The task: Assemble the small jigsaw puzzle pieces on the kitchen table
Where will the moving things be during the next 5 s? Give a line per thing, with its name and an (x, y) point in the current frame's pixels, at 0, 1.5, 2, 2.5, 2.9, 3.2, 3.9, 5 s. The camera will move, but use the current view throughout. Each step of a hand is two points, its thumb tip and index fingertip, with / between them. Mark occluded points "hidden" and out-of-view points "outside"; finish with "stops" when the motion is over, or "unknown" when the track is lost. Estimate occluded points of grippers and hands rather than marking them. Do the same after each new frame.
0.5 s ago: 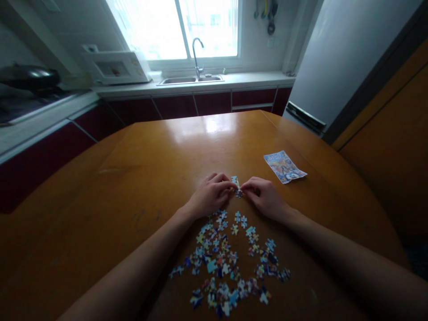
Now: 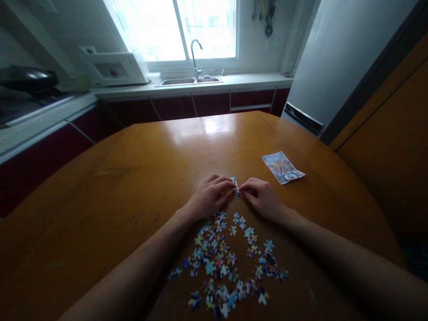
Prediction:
left hand: (227, 194)/(238, 191) (236, 198)/(236, 196) (236, 198)/(236, 197) (235, 197)/(235, 196) (235, 197)/(235, 195) (235, 198)/(235, 197) (236, 201)/(236, 201) (236, 201)/(237, 201)

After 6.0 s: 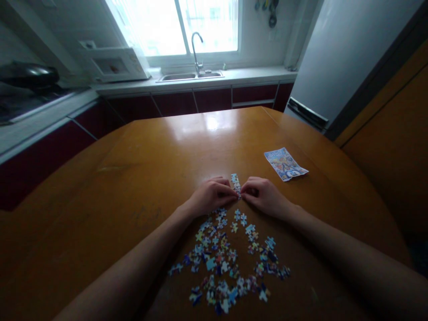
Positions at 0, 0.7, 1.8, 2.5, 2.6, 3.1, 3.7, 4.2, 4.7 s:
left hand: (237, 199)/(239, 200) (233, 191)/(235, 192) (234, 190)/(236, 190) (233, 191)/(236, 193) (233, 191)/(236, 193) (233, 190)/(235, 192) (232, 189)/(234, 191) (238, 192)/(237, 184) (239, 191)/(236, 189)
right hand: (243, 195)/(243, 198) (247, 197)/(243, 200) (243, 190)/(242, 188) (244, 191)/(242, 187) (242, 199)/(238, 200) (231, 273)/(237, 272) (235, 268)/(234, 275) (245, 181)/(245, 181) (242, 184)/(243, 187)

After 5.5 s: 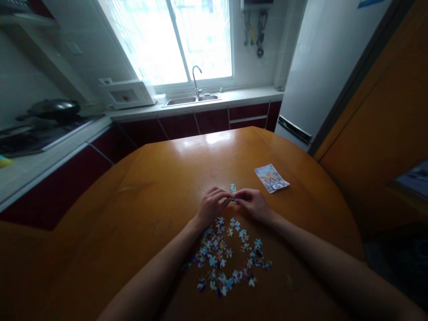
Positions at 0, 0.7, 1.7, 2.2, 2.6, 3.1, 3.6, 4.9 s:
left hand: (232, 200)/(232, 199) (234, 203)/(234, 201) (235, 205)/(235, 205) (235, 205)/(235, 204) (234, 203)/(236, 204) (233, 203)/(235, 202) (227, 194)/(230, 194) (232, 206)/(238, 206)
right hand: (235, 201)/(234, 198) (234, 202)/(234, 200) (237, 204)/(235, 206) (237, 204)/(235, 205) (238, 203)/(234, 205) (238, 203)/(236, 206) stops

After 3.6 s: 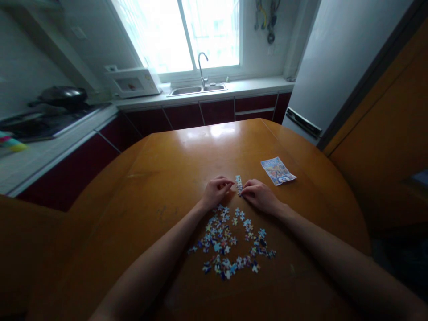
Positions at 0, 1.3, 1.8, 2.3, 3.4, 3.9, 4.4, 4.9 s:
left hand: (232, 184)/(235, 184) (236, 196)/(242, 197) (237, 197)/(242, 198) (237, 194)/(241, 196) (235, 191)/(242, 187) stops

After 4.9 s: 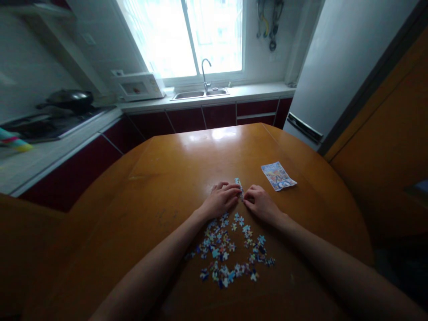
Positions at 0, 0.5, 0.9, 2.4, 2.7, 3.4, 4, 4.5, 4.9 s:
pile of loose jigsaw pieces: (229, 251) (229, 251) (229, 251) (229, 251) (229, 251) (235, 256) (236, 260) (229, 259) (232, 257)
left hand: (237, 198)/(242, 194) (238, 199)/(243, 196) (230, 186)/(235, 186) (197, 236)/(209, 226) (198, 228)/(199, 221) (219, 257)/(231, 231) (223, 269)/(233, 237) (217, 242)/(227, 220) (222, 228)/(229, 220)
right hand: (245, 200)/(245, 202) (244, 198)/(244, 202) (246, 197)/(245, 199) (241, 221)/(238, 226) (251, 216)/(248, 219) (275, 233)/(273, 238) (259, 263)/(249, 228) (240, 285)/(238, 280) (242, 287)/(244, 289)

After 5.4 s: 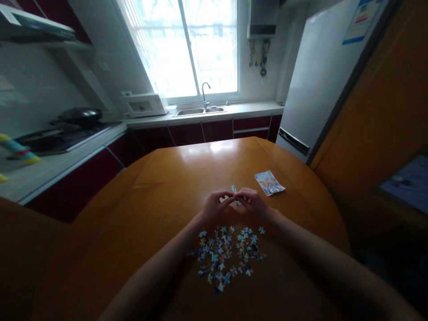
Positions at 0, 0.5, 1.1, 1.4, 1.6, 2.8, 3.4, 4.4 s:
pale multicolored jigsaw piece: (234, 197) (234, 200) (236, 203) (237, 204) stops
left hand: (235, 199)/(236, 197) (235, 202)/(234, 201) (235, 205)/(235, 204) (235, 207)/(236, 206) (235, 207)/(236, 206) (235, 211)/(235, 211) (236, 211)/(237, 212) (236, 209)/(239, 210)
right hand: (236, 199)/(234, 200) (236, 203)/(234, 201) (239, 204)/(238, 204) (239, 206)/(238, 205) (239, 207)/(238, 206) (238, 209)/(239, 209) (241, 208)/(243, 208) (243, 207)/(243, 209)

